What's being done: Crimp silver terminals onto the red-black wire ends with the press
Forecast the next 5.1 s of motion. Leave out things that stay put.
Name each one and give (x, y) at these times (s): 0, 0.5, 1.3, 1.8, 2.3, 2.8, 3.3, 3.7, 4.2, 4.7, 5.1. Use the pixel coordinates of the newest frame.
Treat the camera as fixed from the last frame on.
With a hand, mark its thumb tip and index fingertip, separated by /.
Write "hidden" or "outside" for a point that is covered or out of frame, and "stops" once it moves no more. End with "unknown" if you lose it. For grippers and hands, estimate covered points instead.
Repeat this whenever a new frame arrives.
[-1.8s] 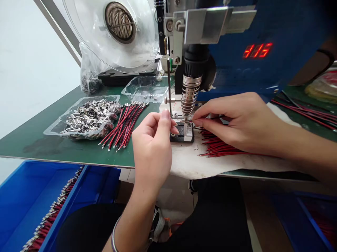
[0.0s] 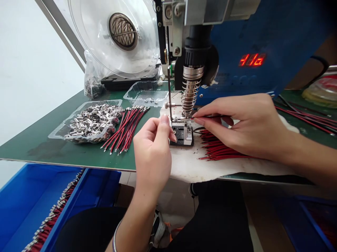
red-black wire with silver terminal: (207, 116) (207, 116) (207, 117) (206, 121) (206, 121) (230, 138) (126, 117) hidden hidden hidden hidden
left hand: (165, 116)/(171, 139) (165, 116)/(171, 139) (167, 115)/(171, 138) (167, 115)/(171, 138) (161, 116)/(169, 141) (242, 154)/(239, 187) (127, 114)/(124, 124) (129, 113)/(120, 125) (135, 126)/(125, 136) (141, 121)/(131, 129) (143, 121)/(135, 125)
right hand: (199, 118)/(193, 124) (200, 116)/(193, 123) (200, 117)/(193, 124) (201, 120)/(194, 128) (203, 117)/(200, 125) (233, 141)/(215, 144) (210, 125)/(224, 133) (207, 124)/(221, 130) (206, 125)/(218, 133) stops

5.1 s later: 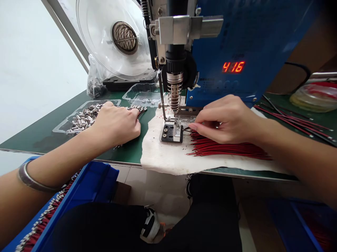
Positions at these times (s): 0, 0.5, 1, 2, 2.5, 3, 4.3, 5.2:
silver terminal: hidden hidden hidden (141, 120) (165, 119) (171, 121) (174, 122) (174, 123)
left hand: (139, 120)/(132, 124) (125, 108)/(116, 116) (105, 107)/(88, 119) (139, 113)/(137, 126) (159, 112)/(157, 110) (171, 117)/(168, 119) (174, 119)/(172, 123) (171, 118)/(171, 121)
right hand: (190, 124)/(202, 133) (195, 126)/(195, 132) unknown

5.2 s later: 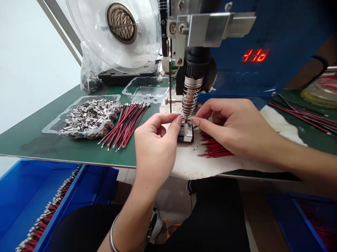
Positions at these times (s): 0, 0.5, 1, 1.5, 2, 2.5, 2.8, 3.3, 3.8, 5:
left hand: (182, 115)/(181, 118) (183, 116)/(181, 120) (183, 115)/(181, 119) (182, 115)/(181, 119) (183, 117)/(181, 122) (183, 117)/(181, 123) (183, 116)/(181, 123) (169, 106)/(164, 124) (167, 108)/(166, 125) (168, 110)/(168, 125)

